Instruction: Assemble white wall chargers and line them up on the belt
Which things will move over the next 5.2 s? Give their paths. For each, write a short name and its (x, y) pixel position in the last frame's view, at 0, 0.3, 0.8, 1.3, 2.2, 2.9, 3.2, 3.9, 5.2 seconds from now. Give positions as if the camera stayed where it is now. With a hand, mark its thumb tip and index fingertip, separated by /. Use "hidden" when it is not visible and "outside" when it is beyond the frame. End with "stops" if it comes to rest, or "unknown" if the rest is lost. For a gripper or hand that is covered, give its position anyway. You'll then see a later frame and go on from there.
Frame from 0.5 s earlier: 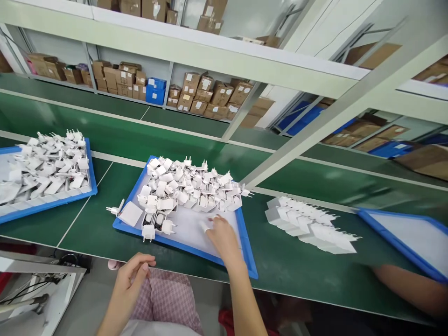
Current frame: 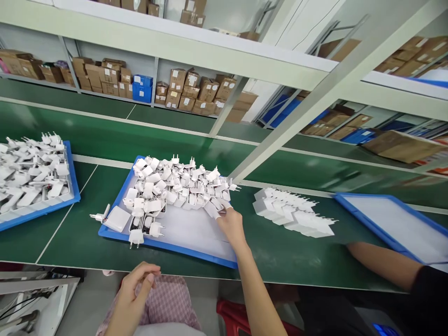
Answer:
white wall charger: (212, 210) (200, 266) (184, 297) (183, 297) (184, 308) (184, 298) (185, 295) (186, 289) (193, 318)
left hand: (152, 271)/(160, 272) (183, 287)/(183, 253) (185, 312)/(187, 274) (182, 310)/(186, 280) (175, 320)/(187, 295) (180, 307)/(189, 281) (179, 300)/(187, 272) (178, 294)/(185, 267) (196, 331)/(194, 316)
right hand: (215, 212)/(215, 207) (217, 268)/(215, 249) (198, 298)/(189, 274) (193, 304)/(187, 279) (186, 310)/(181, 294) (182, 303)/(181, 287) (184, 301)/(193, 275) (184, 283)/(188, 270) (218, 332)/(208, 300)

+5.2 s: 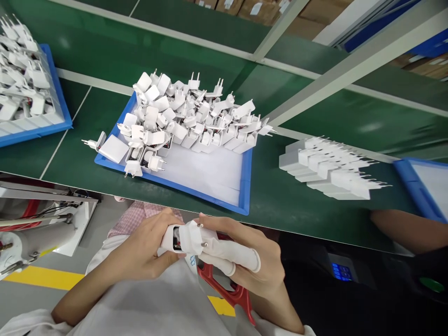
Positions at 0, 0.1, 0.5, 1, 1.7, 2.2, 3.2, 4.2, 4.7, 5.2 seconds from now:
white wall charger: (181, 239) (181, 239) (180, 237) (180, 236) (177, 220) (167, 220) (170, 230) (170, 200) (167, 202) (167, 202)
left hand: (183, 246)/(183, 237) (181, 245)/(182, 236) (180, 242)/(182, 234) (180, 241)/(183, 231) (175, 232)/(181, 226) (160, 230)/(166, 228) (168, 241)/(162, 233) (161, 204)/(159, 205) (159, 201)/(159, 200) (164, 195)/(166, 198)
right hand: (204, 254)/(200, 229) (206, 255)/(200, 227) (200, 250)/(196, 220) (200, 248)/(192, 231) (190, 217)/(191, 216) (179, 227)/(178, 221) (187, 244)/(180, 231) (179, 203)/(178, 193) (173, 200)/(172, 196) (173, 197)/(171, 196)

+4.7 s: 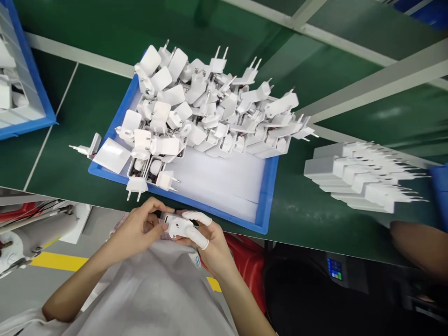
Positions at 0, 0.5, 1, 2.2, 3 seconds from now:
left hand: (166, 223)/(166, 221) (173, 218)/(174, 218) (173, 215)/(176, 216) (175, 217)/(178, 215) (167, 223)/(172, 212)
right hand: (185, 225)/(182, 216) (184, 223)/(181, 216) (181, 220)/(177, 215) (183, 222)/(180, 213) (176, 236)/(171, 224)

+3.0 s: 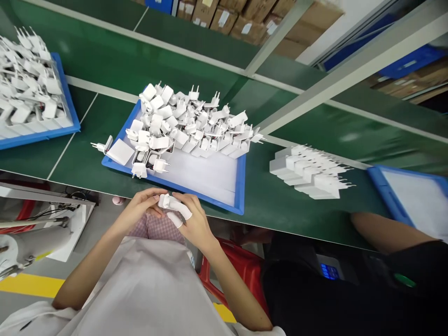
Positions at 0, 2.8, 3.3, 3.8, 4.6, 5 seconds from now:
white wall charger: (166, 202) (259, 146) (274, 152) (277, 153) (276, 157) (276, 157)
white wall charger: hidden hidden hidden hidden (221, 149) (238, 167)
right hand: (171, 211)/(167, 200) (258, 146)/(264, 145) (275, 150)/(283, 151) (277, 158)/(280, 158) (209, 145)/(212, 143) (234, 177)/(231, 165)

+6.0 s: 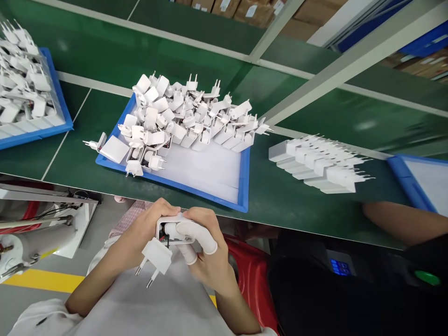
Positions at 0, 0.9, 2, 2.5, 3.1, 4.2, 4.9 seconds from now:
white wall charger: (172, 232) (166, 227) (159, 222) (162, 223) (168, 219) (174, 219) (174, 217)
left hand: (170, 236)/(178, 216) (162, 213)/(161, 211) unknown
right hand: (181, 237)/(174, 226) (192, 233)/(189, 209) (183, 239)/(172, 215) (170, 229)/(169, 209) (180, 221)/(172, 214) (184, 222)/(172, 224) (185, 218)/(175, 217)

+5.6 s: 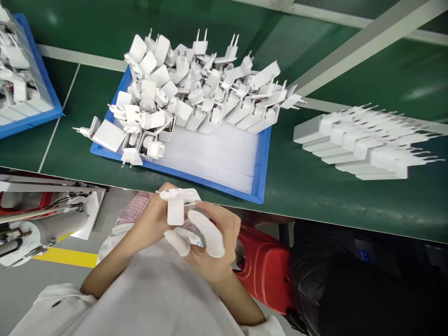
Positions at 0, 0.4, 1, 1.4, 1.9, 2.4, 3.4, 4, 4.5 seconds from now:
white wall charger: (179, 203) (179, 218) (174, 207) (161, 194) (157, 197) (153, 204) (154, 199) (155, 191) (161, 192)
left hand: (183, 212)/(182, 209) (188, 228)/(185, 219) (185, 218)/(178, 196) (165, 202)/(160, 188) (161, 204)/(159, 191) (157, 211)/(156, 200) (161, 206)/(155, 189) (154, 198)/(160, 184) (154, 185)/(164, 185)
right hand: (179, 222)/(192, 210) (195, 219)/(194, 211) (187, 211)/(189, 205) (174, 189)/(176, 187) (169, 193)/(173, 190) (159, 207)/(160, 197) (164, 207)/(156, 187) (160, 197)/(150, 188) (167, 188)/(166, 181)

